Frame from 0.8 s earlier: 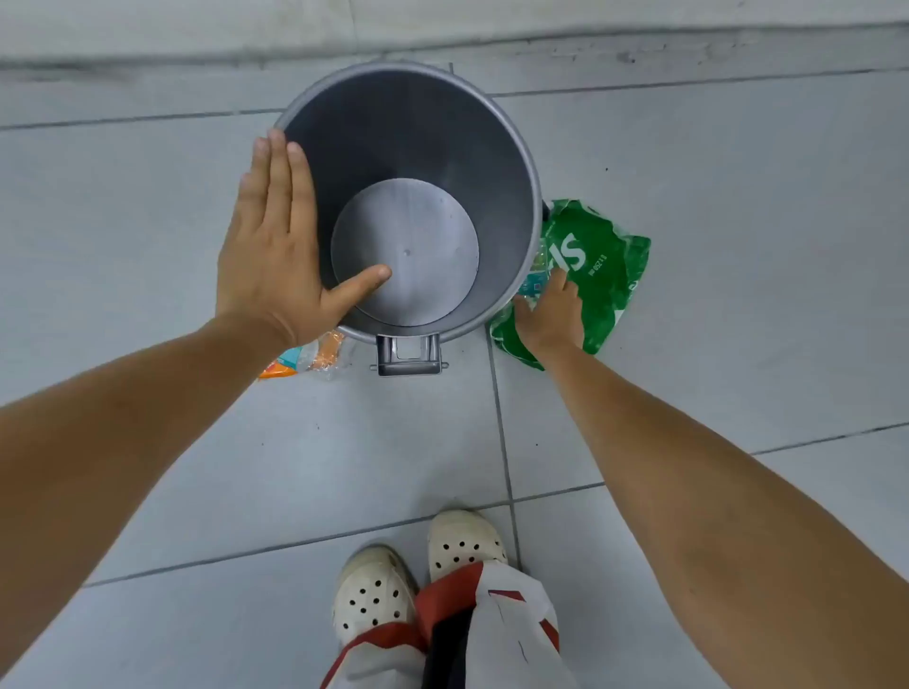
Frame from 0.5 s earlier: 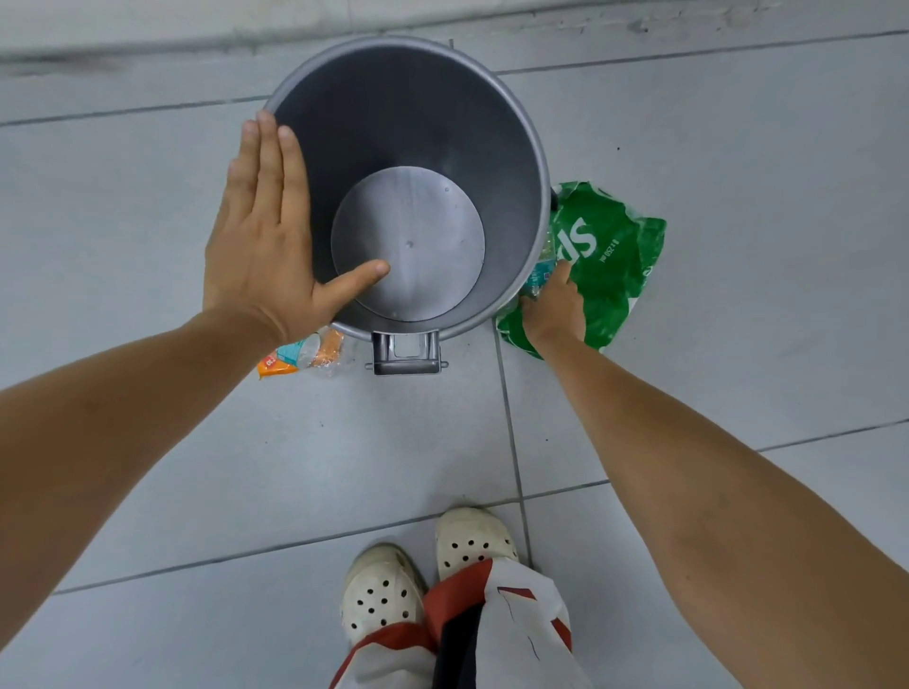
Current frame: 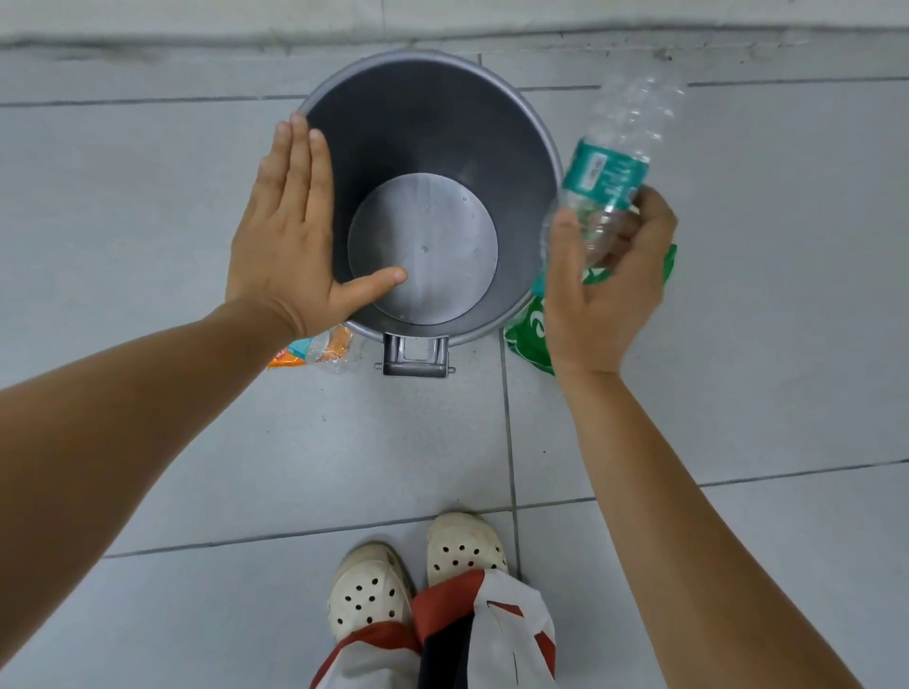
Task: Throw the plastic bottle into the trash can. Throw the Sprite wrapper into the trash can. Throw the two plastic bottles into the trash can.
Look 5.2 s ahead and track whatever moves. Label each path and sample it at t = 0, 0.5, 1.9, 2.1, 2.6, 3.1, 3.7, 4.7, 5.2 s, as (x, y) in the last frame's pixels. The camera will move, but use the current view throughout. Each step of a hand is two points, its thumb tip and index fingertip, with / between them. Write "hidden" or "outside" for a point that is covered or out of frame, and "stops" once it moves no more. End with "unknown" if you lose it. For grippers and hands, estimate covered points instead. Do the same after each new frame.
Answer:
clear plastic bottle with teal label: (606, 173) (390, 248) hidden hidden hidden hidden hidden hidden hidden
green Sprite wrapper: (533, 330) (533, 330) (424, 140) (425, 164) (383, 191) stops
clear plastic bottle with teal label: (305, 348) (305, 348) (305, 348) (305, 348) (305, 348) (305, 348) (313, 333) (338, 200) (426, 255)
left hand: (401, 256)/(309, 131) (400, 258)/(310, 132) (412, 278)/(304, 137) (412, 275)/(301, 135) (411, 268)/(292, 131) (237, 240)/(147, 219) (348, 339)/(278, 296) (354, 196)/(258, 154) (304, 274)/(252, 262)
right hand: (567, 208)/(619, 187) (548, 310)/(571, 296) (510, 279)/(488, 277) (487, 279)/(464, 274) (447, 226)/(499, 138) (443, 228)/(497, 140) (440, 227)/(495, 138) (454, 212)/(499, 135) (455, 216)/(496, 135)

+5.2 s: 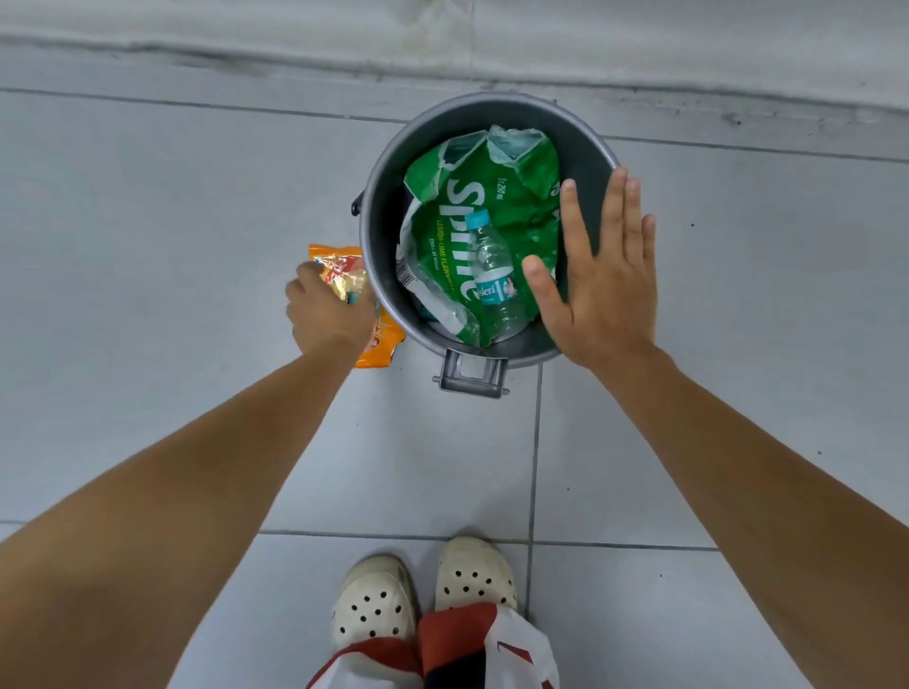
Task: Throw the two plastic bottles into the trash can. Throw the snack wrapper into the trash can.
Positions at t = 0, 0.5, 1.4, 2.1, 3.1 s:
clear plastic bottle with teal label: hidden (336, 287) (467, 231) (467, 231) hidden
orange snack wrapper: (349, 288) (349, 288) (349, 288) (355, 307) (390, 149)
left hand: (368, 284)/(321, 267) (379, 315)/(360, 279) (326, 244)/(273, 246) (355, 343)/(313, 328) (347, 202)/(346, 198)
right hand: (532, 250)/(578, 180) (531, 251)/(575, 180) (535, 247)/(575, 182) (535, 249)/(573, 181) (551, 239)/(607, 175)

